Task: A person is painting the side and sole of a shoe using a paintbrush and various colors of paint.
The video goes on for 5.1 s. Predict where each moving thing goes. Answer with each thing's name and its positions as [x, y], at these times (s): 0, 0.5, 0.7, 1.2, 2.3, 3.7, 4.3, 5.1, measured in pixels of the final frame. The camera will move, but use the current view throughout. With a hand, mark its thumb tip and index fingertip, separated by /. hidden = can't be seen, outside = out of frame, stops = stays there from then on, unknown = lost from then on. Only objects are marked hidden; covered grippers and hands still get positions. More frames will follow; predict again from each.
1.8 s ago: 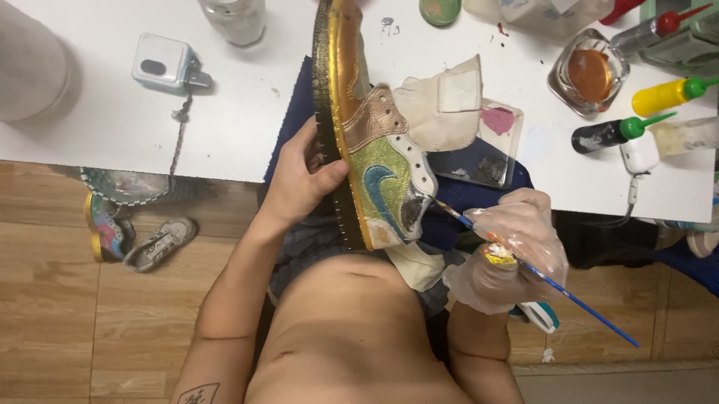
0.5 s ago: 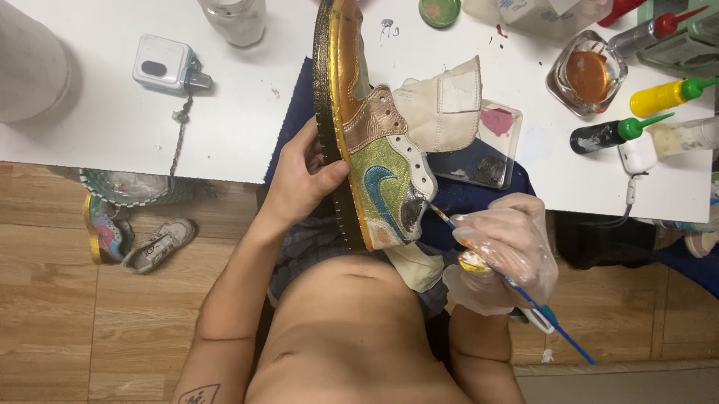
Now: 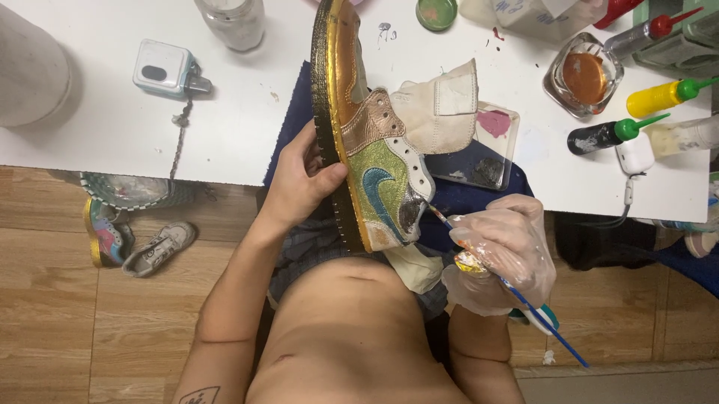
multicolored metallic sneaker: [367, 135] [367, 134] [367, 133] [368, 135] [368, 136] [364, 130] [320, 138] [315, 166]
thin blue paintbrush: [506, 283] [504, 282] [506, 282] [509, 282] [508, 279] [606, 268] [575, 200] [550, 190]
left hand: [350, 162]/[341, 105] [349, 163]/[344, 110] [349, 163]/[345, 111] [349, 164]/[343, 111] [350, 163]/[344, 109] [341, 164]/[345, 118] [341, 196]/[334, 135] [384, 204]/[348, 175]
right hand: [467, 268]/[463, 239] [462, 285]/[471, 247] [458, 289]/[471, 246] [465, 258]/[460, 244] [466, 270]/[470, 247] [587, 262]/[564, 250] [542, 164]/[540, 182] [520, 168]/[523, 182]

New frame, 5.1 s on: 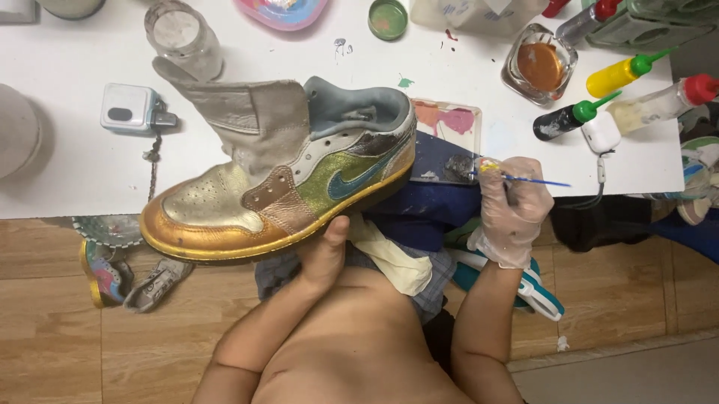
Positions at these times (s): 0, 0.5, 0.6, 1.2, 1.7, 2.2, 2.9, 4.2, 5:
multicolored metallic sneaker: [286, 182] [325, 195] [327, 194] [329, 200] [331, 198] [331, 198] [330, 199] stops
thin blue paintbrush: [516, 177] [588, 276] [563, 293] [507, 273] [501, 273] [502, 272] [507, 277] [514, 277] [525, 281]
left hand: [358, 210]/[321, 186] [381, 231]/[371, 197] [381, 232]/[371, 198] [381, 239]/[374, 201] [404, 240]/[378, 206] [406, 238]/[372, 202] [400, 236]/[373, 204] [404, 242]/[376, 208] [382, 242]/[377, 205]
right hand: [484, 159]/[489, 173] [578, 260]/[572, 255] [550, 288]/[549, 271] [503, 238]/[483, 241] [505, 254]/[488, 254] [502, 259]/[487, 257] [496, 261]/[485, 257] [496, 265]/[493, 256] [501, 268]/[487, 254]

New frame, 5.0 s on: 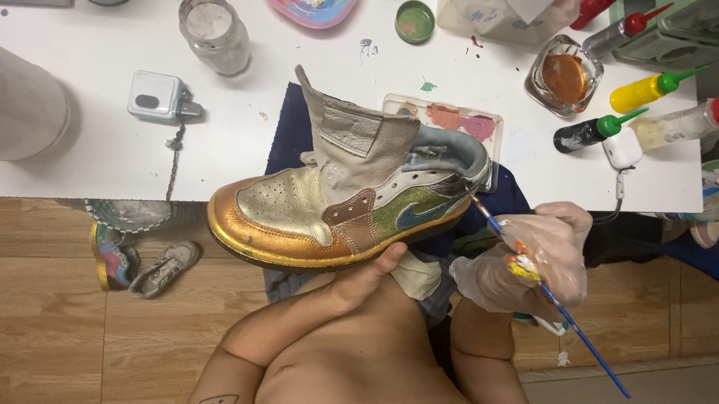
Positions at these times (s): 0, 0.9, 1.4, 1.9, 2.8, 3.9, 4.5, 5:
multicolored metallic sneaker: [349, 202] [350, 203] [350, 203] [349, 203] [304, 207] [310, 209] [315, 208] [336, 210]
thin blue paintbrush: [547, 291] [542, 290] [551, 292] [553, 292] [550, 186] [541, 188] [575, 209] [588, 311]
left hand: [399, 243]/[394, 206] [399, 243]/[394, 203] [401, 244]/[395, 204] [401, 245]/[394, 204] [370, 247]/[357, 209] [379, 265]/[365, 217] [392, 262]/[362, 221] [388, 248]/[383, 210]
right hand: [525, 276]/[506, 262] [527, 256]/[504, 261] [528, 269]/[527, 282] [529, 277]/[505, 247] [529, 161]/[524, 172] [518, 165]/[519, 182] [542, 175]/[535, 187] [584, 312]/[587, 297]

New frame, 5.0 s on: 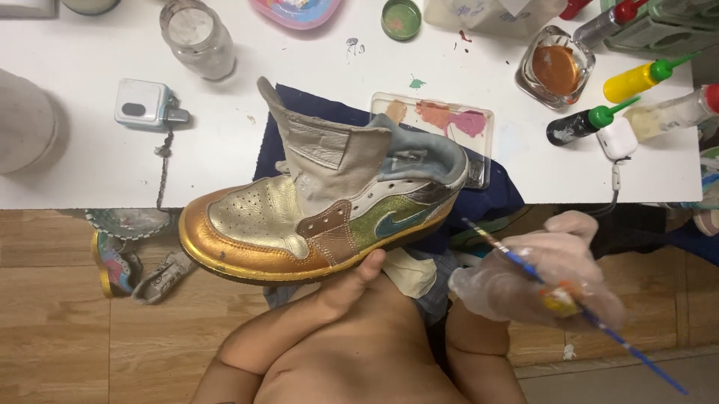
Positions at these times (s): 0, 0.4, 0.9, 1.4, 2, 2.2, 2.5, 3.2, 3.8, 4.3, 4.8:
thin blue paintbrush: [573, 305] [537, 285] [527, 283] [529, 286] [525, 286] [525, 287] [521, 287] [513, 294] [516, 299] [521, 298] [522, 294]
left hand: [378, 247]/[374, 209] [377, 251]/[371, 212] [392, 254]/[370, 219] [390, 257]/[373, 220] [390, 254]/[373, 216] [393, 257]/[374, 221] [386, 250]/[375, 220] [391, 259]/[371, 225] [383, 258]/[371, 226] [390, 252]/[367, 214] [390, 249]/[368, 214]
right hand: [568, 306]/[573, 290] [516, 279]/[522, 265] [501, 272]/[496, 262] [492, 277]/[493, 260] [480, 272]/[487, 248] [477, 273]/[484, 247] [470, 272]/[478, 243] [470, 290]/[478, 254] [483, 296]/[488, 261] [479, 296]/[479, 253] [478, 291]/[477, 249]

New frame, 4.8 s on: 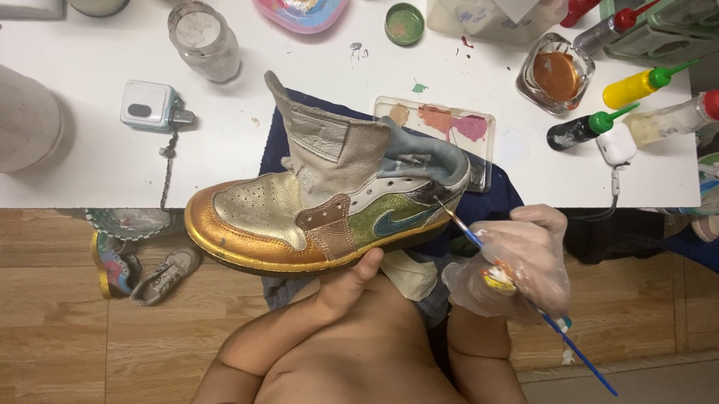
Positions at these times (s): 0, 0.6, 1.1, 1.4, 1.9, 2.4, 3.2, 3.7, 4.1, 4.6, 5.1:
thin blue paintbrush: [525, 295] [528, 288] [513, 297] [512, 299] [510, 297] [512, 298] [513, 303] [511, 303] [508, 299] [524, 299] [524, 299]
left hand: [393, 251]/[370, 216] [389, 244]/[357, 209] [394, 250]/[365, 216] [401, 253]/[374, 216] [397, 254]/[372, 218] [391, 253]/[372, 216] [388, 252]/[365, 222] [395, 256]/[376, 224] [397, 252]/[380, 222] [401, 251]/[385, 228] [398, 253]/[382, 231]
right hand: [480, 292]/[479, 251] [477, 280]/[473, 246] [474, 294]/[469, 260] [472, 287]/[471, 255] [480, 285]/[486, 253] [468, 283]/[478, 257] [464, 290]/[476, 264] [456, 295]/[474, 268] [476, 293]/[494, 266] [485, 289]/[506, 266] [487, 289]/[508, 268]

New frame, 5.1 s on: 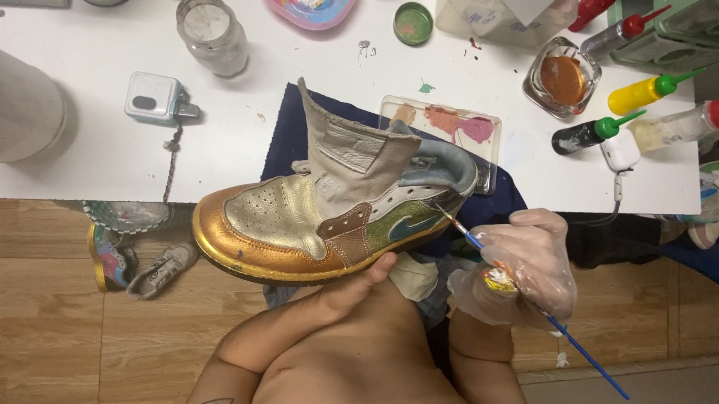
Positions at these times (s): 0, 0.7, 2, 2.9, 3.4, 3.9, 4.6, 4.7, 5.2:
multicolored metallic sneaker: [338, 211] [337, 212] [351, 192] [320, 171] [357, 163] [366, 177] [359, 194] [365, 205] [369, 207]
thin blue paintbrush: [531, 301] [535, 302] [588, 284] [518, 210] [562, 214] [564, 230] [567, 234] [564, 238] [566, 242]
left hand: [402, 252]/[385, 230] [400, 258]/[376, 229] [373, 240]/[356, 196] [369, 200]/[369, 173] [364, 180]/[353, 217] [385, 204]/[368, 224] [362, 254]/[351, 250] [364, 261]/[357, 259] [366, 249]/[355, 257]
right hand: [495, 290]/[516, 270] [500, 285]/[523, 268] [584, 273]/[605, 267] [455, 200]/[537, 170] [553, 212]/[585, 193] [515, 223]/[582, 215] [523, 235]/[579, 219] [522, 238]/[576, 220] [530, 239]/[578, 220]

